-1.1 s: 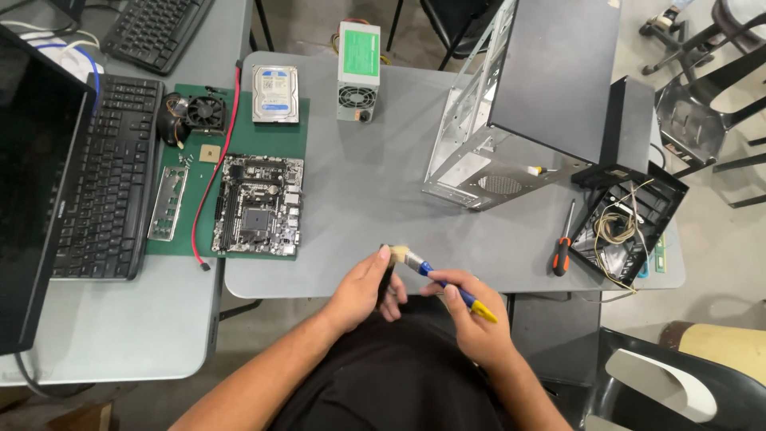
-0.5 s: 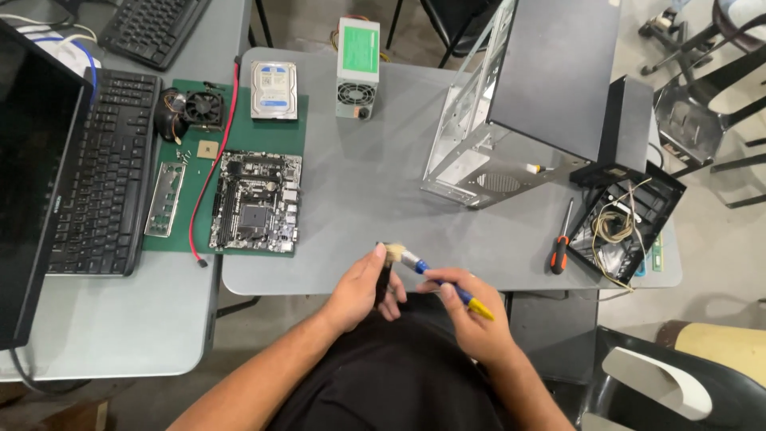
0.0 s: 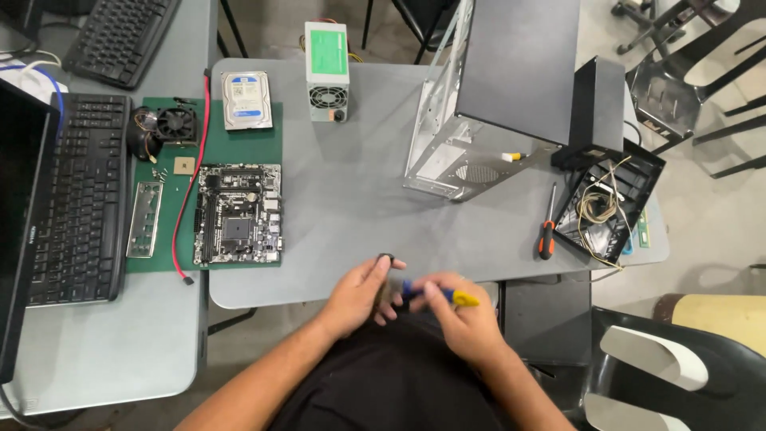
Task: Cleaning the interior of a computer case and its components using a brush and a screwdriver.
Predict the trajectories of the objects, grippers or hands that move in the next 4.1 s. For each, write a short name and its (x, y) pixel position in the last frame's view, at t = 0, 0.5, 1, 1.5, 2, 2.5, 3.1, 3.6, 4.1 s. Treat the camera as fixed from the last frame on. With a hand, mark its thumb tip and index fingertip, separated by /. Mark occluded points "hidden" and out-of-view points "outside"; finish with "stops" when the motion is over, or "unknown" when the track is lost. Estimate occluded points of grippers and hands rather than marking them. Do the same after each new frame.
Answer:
paintbrush with blue and yellow handle: (429, 292) (421, 296) (419, 284) (430, 275) (403, 305) (425, 288) (432, 273) (417, 276) (413, 296)
black RAM stick: (384, 281) (384, 277) (370, 275) (376, 284) (363, 269) (366, 290) (369, 283) (369, 275) (379, 271)
left hand: (386, 258)/(405, 268) (385, 254)/(403, 269) (363, 250)/(390, 251) (375, 257)/(398, 264) (356, 245)/(382, 247) (360, 245)/(402, 254) (343, 231)/(404, 236) (325, 234)/(398, 239) (334, 232)/(407, 249)
right hand: (427, 286)/(414, 288) (421, 295)/(405, 295) (427, 288)/(406, 285) (436, 272)/(420, 270) (404, 311)/(387, 302) (443, 285)/(423, 293) (455, 270)/(433, 271) (442, 265)/(421, 272) (432, 287)/(413, 293)

